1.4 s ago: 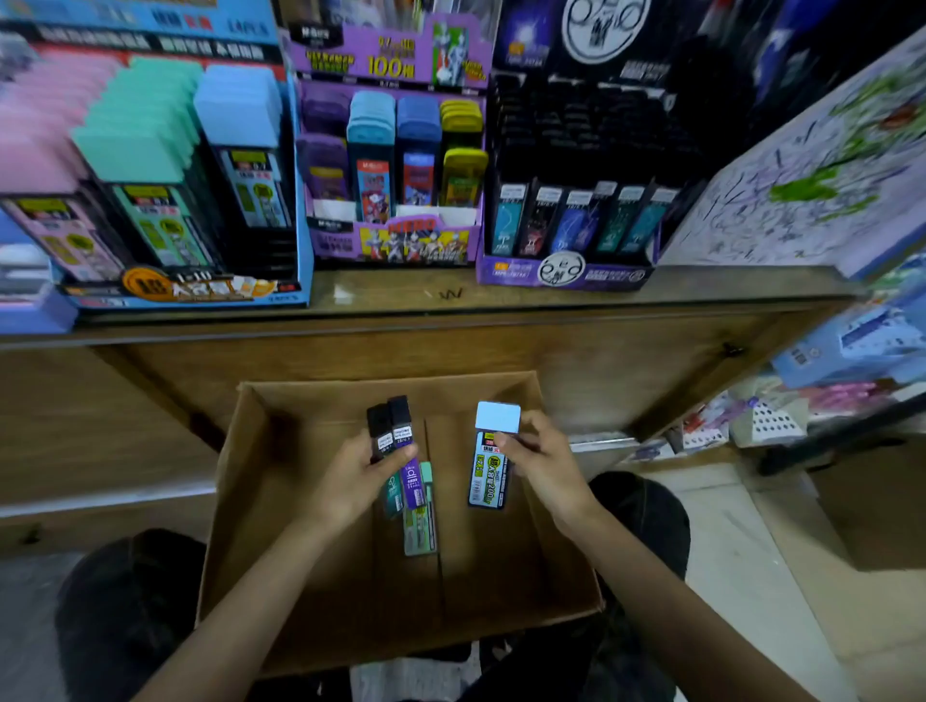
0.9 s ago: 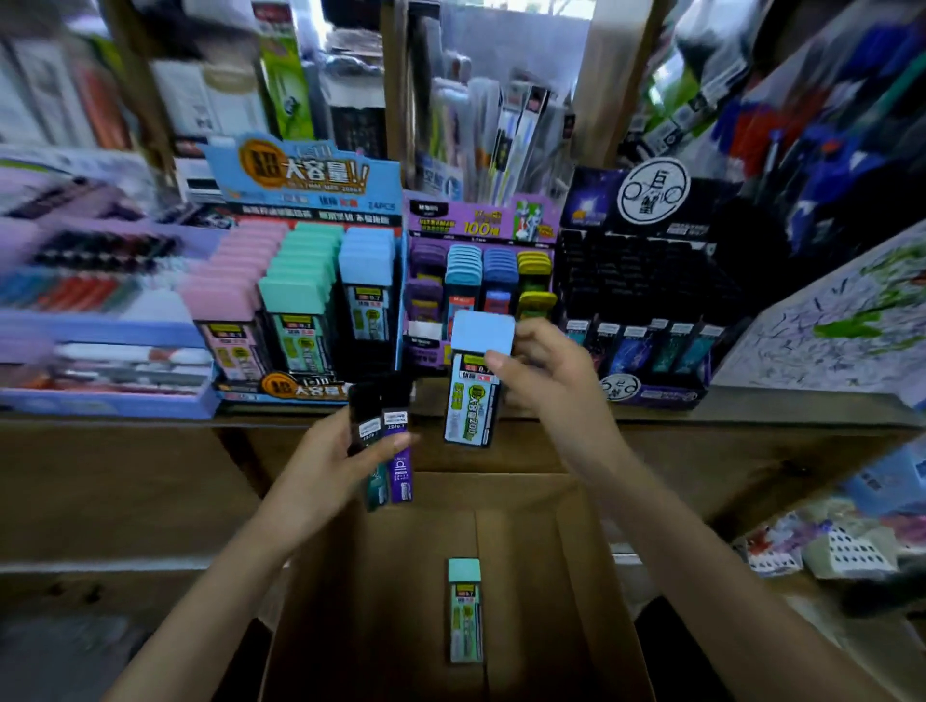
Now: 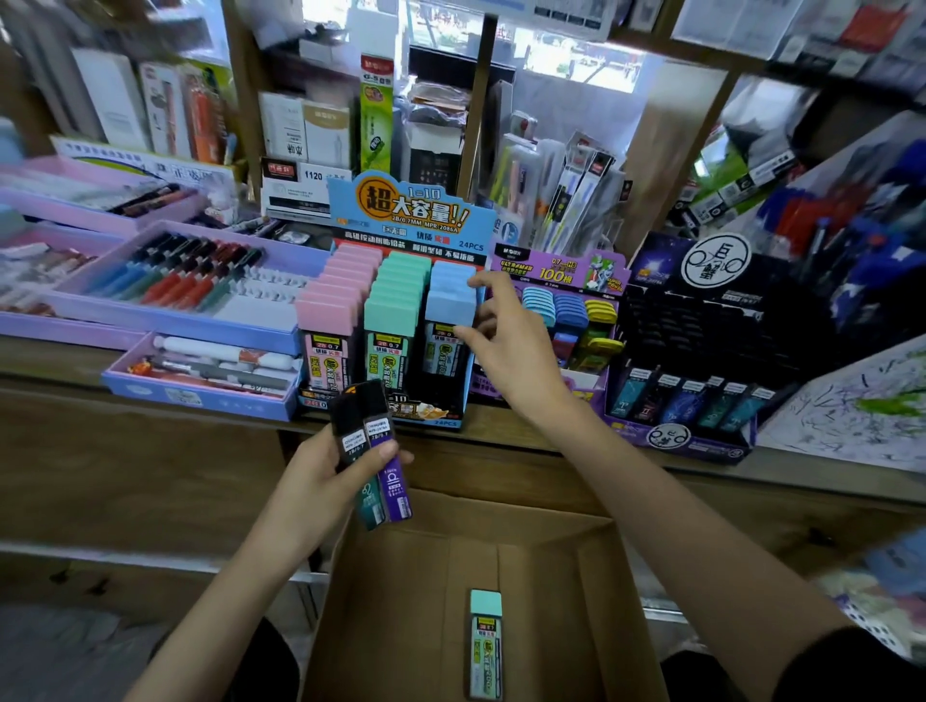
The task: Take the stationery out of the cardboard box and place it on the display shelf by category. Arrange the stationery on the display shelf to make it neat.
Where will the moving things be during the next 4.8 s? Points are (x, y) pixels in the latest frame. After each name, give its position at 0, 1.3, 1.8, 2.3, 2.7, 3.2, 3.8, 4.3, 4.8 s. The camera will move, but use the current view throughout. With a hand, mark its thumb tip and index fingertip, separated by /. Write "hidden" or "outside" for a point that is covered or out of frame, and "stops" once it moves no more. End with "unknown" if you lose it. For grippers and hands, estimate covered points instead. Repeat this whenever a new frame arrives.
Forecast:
purple lead tube with black cap: (385, 452) (747, 388) (709, 401) stops
teal lead tube with black cap: (357, 462) (590, 428) (617, 435) (692, 416) (780, 406) (754, 405) (745, 404) (736, 407) (736, 407)
left hand: (393, 447)/(394, 432) (635, 415)/(619, 412) (642, 402)/(638, 420) (715, 396)/(712, 392) (787, 398)/(797, 383) (711, 394)/(724, 359) (715, 369)/(730, 346) (723, 366)/(724, 350) (727, 364)/(727, 344)
right hand: (455, 325)/(463, 284) (776, 359)/(780, 351) (746, 367)/(747, 351) (750, 372)/(742, 381) (805, 385)/(820, 367) (782, 384)/(776, 359) (775, 380)/(767, 360) (771, 380)/(759, 361) (743, 377)/(743, 397)

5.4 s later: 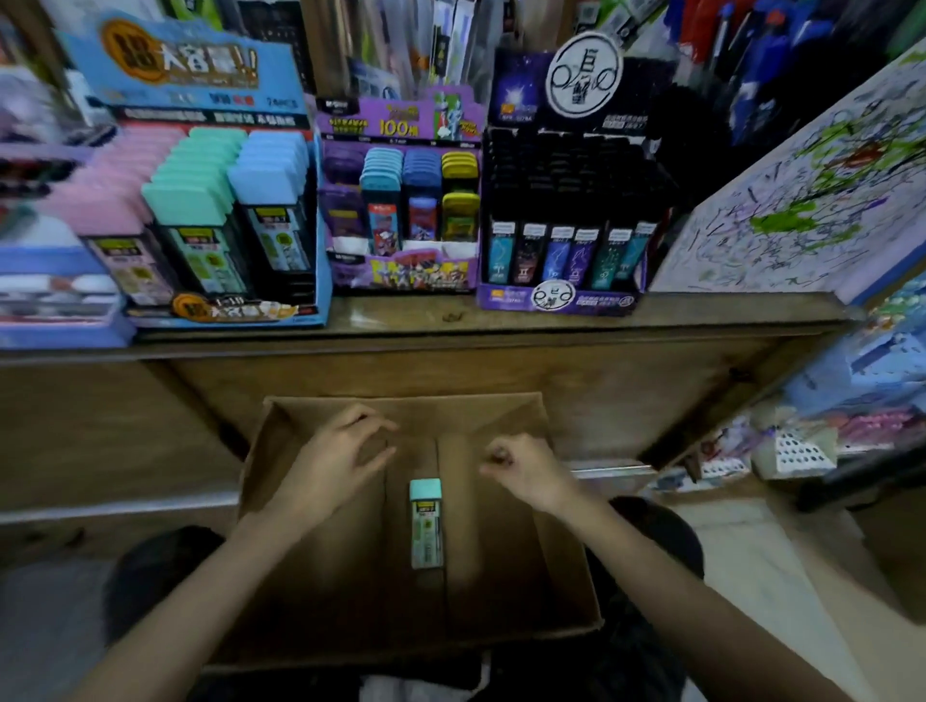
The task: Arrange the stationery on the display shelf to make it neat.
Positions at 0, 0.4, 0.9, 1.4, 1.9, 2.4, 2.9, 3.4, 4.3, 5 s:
green-capped pencil lead case: (425, 522) (416, 523) (414, 502) (317, 275) (242, 218) (161, 238) (161, 236) (182, 256) (198, 252) (198, 252)
left hand: (394, 450)/(401, 425) (347, 499)/(355, 486) (308, 411)/(320, 395) (205, 241)/(145, 168) (188, 266)/(143, 184) (116, 246)/(68, 181) (121, 256)/(70, 182) (117, 255)/(71, 182) (121, 159)/(120, 129) (115, 246)/(122, 214)
right hand: (479, 466)/(474, 459) (408, 542)/(434, 474) (414, 484)/(414, 457) (325, 269)/(319, 245) (244, 202)/(242, 167) (159, 222)/(150, 186) (157, 214)/(147, 176) (168, 236)/(161, 194) (245, 144)/(286, 119) (132, 235)/(121, 148)

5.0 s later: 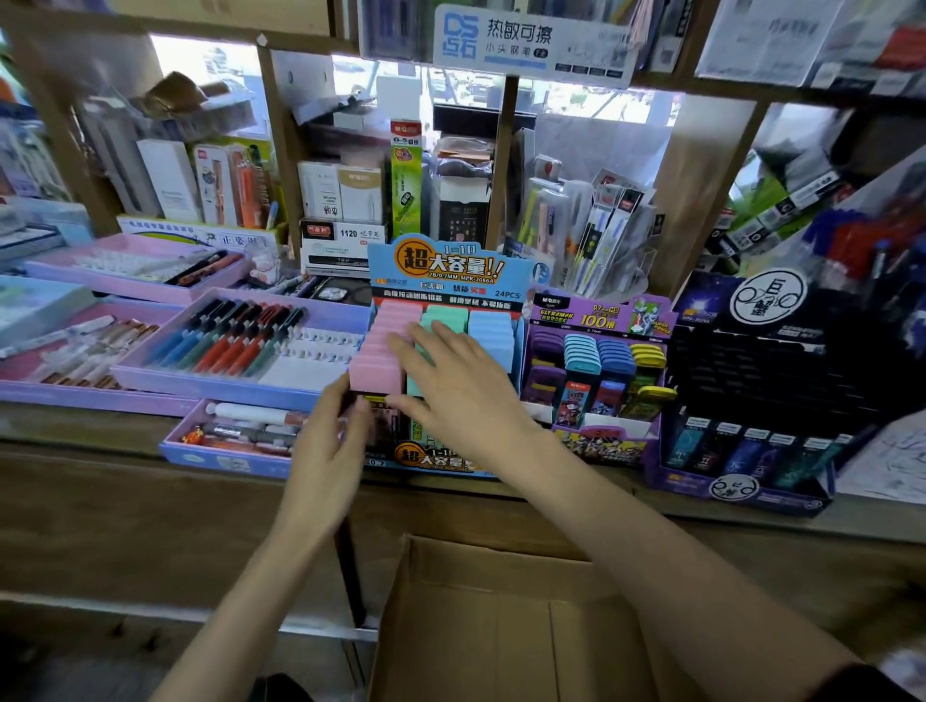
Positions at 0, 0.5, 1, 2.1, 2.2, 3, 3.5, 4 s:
purple cartoon display box of leads: (593, 385) (593, 385) (594, 385) (602, 409) stops
left hand: (366, 400)/(372, 372) (439, 468)/(429, 440) (473, 473)/(480, 455) (546, 461)/(559, 426) (561, 444)/(562, 394) (522, 489)/(537, 456) (542, 422)/(535, 364) (430, 344)/(428, 302)
right hand: (385, 394)/(391, 325) (531, 407)/(532, 388) (553, 432)/(554, 430) (657, 451)/(645, 419) (648, 451)/(643, 402) (547, 409)/(534, 373) (682, 364)/(672, 335) (546, 327)/(534, 297)

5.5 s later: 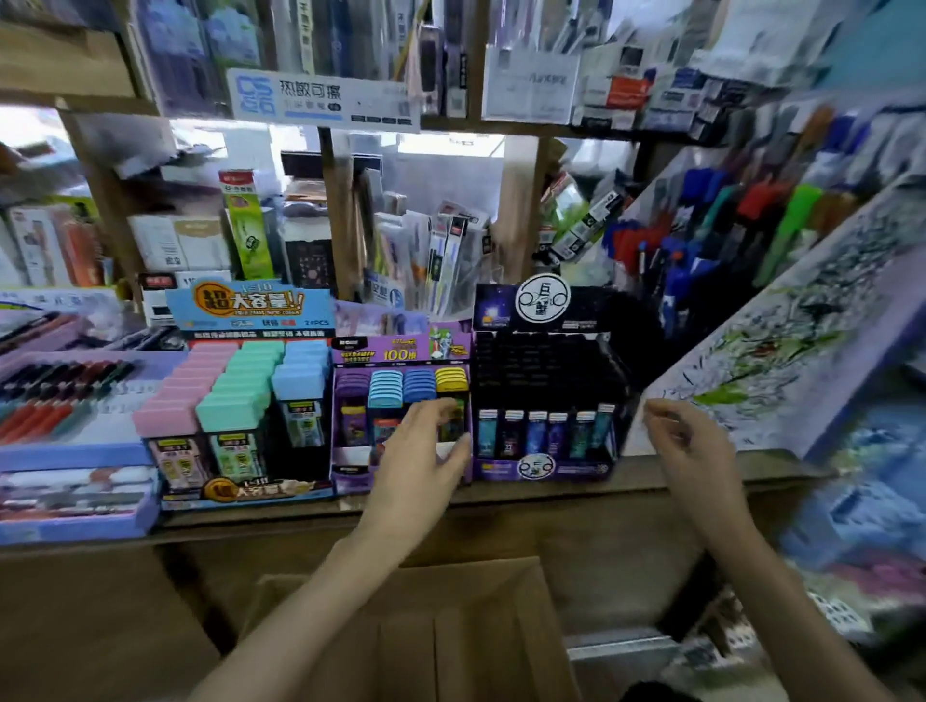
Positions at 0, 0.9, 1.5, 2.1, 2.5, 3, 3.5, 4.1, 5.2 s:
left hand: (470, 426)/(459, 389) (526, 389)/(483, 354) (546, 397)/(490, 357) (495, 446)/(478, 403) (493, 436)/(482, 393) (522, 383)/(481, 358) (519, 360)/(486, 343) (517, 362)/(484, 342) (433, 501)/(436, 461)
right hand: (645, 420)/(640, 402) (593, 349)/(599, 333) (585, 352)/(590, 332) (485, 351)/(476, 355) (481, 357)/(476, 359) (600, 352)/(601, 332) (583, 341)/(587, 322) (560, 341)/(553, 330) (501, 473)/(507, 454)

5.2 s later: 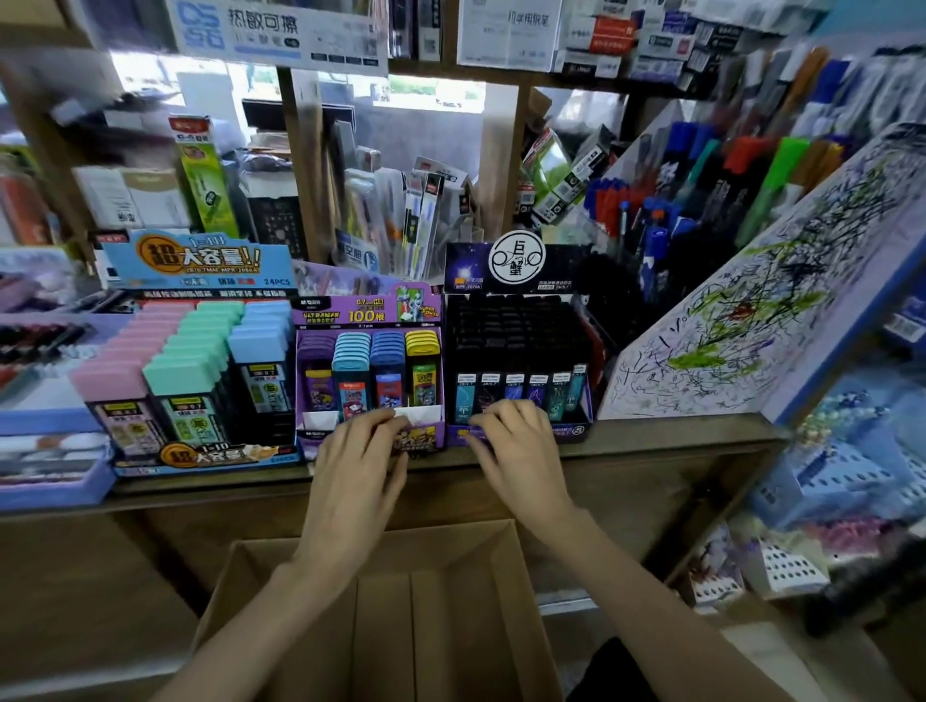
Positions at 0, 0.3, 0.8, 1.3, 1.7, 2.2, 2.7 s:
left hand: (399, 467)/(402, 428) (394, 454)/(399, 422) (438, 439)/(442, 405) (477, 375)/(487, 351) (460, 395)/(476, 356) (469, 399)/(481, 357) (499, 415)/(519, 375)
right hand: (471, 439)/(476, 420) (467, 436)/(473, 435) (494, 420)/(491, 410) (594, 314)/(571, 301) (474, 312)/(447, 300) (507, 290)/(489, 283) (539, 329)/(527, 306)

